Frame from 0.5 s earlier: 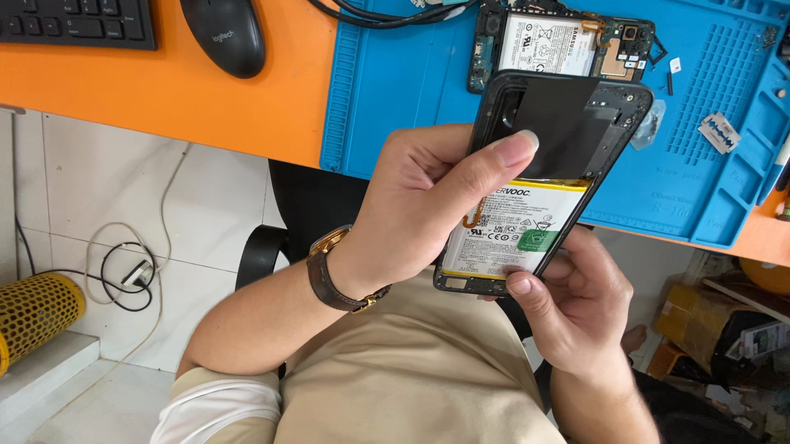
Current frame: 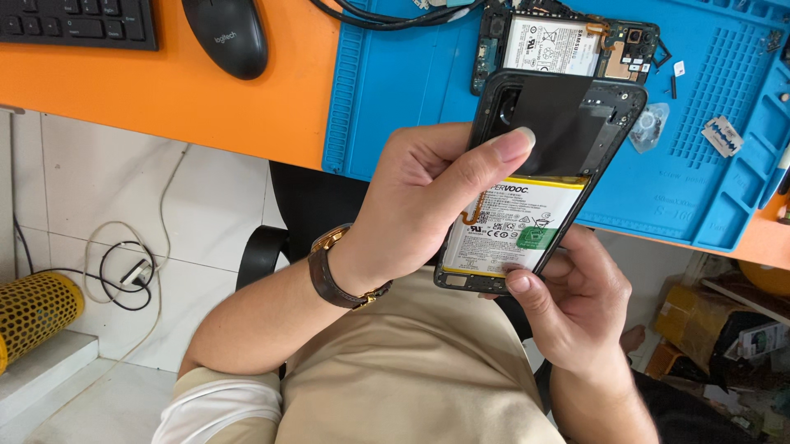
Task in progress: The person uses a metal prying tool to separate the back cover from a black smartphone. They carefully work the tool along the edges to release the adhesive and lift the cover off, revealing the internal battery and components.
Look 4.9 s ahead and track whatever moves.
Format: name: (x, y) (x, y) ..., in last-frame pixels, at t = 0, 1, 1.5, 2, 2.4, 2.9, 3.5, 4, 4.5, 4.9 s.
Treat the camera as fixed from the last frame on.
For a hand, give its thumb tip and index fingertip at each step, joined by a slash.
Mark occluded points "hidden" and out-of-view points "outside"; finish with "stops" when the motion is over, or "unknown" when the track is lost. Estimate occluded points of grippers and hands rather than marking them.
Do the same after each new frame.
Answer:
black smartphone with exposed yellow-edged battery: (538, 181) (459, 170) (448, 137) (422, 133) (420, 125) stops
black Logitech mouse: (226, 32) (226, 32) (226, 32) (226, 32) (226, 32) (226, 32) (226, 32) (215, 20) (240, 22) (235, 8)
left hand: (518, 146)/(474, 200) (426, 129)/(417, 117) (383, 114)/(369, 109) unknown
right hand: (517, 278)/(534, 222) (520, 206)/(504, 169) (504, 157)/(507, 130) (449, 173)/(462, 143) (572, 184)/(581, 172) (400, 221)/(449, 164) (447, 172)/(416, 139) (137, 36)/outside (170, 43)/outside (162, 23)/outside

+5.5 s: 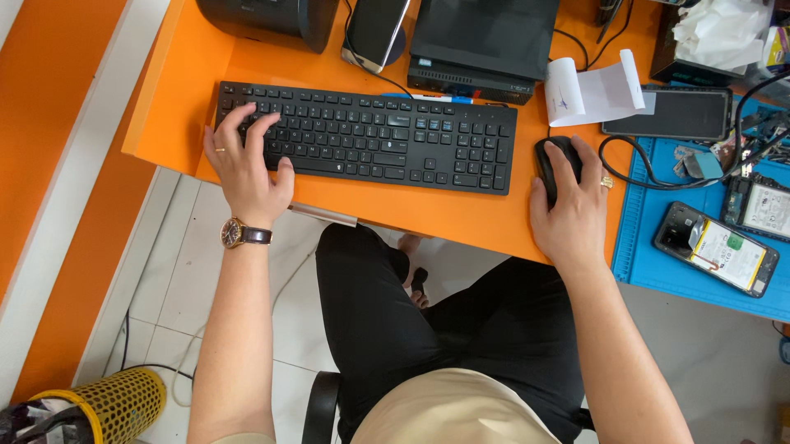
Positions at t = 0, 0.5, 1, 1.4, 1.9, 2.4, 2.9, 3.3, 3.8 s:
left hand: (285, 162)/(278, 120) (287, 166)/(281, 122) (266, 157)/(254, 123) (269, 159)/(258, 125) (287, 166)/(294, 153) (268, 156)/(267, 132) (281, 151)/(267, 121) (283, 156)/(273, 125) (283, 154)/(276, 125)
right hand: (538, 181)/(547, 144) (535, 182)/(546, 145) (348, 185)/(357, 144) (299, 192)/(303, 176) (327, 181)/(331, 161) (321, 178)/(346, 139) (319, 188)/(325, 161) (341, 192)/(343, 159) (470, 178)/(494, 150)

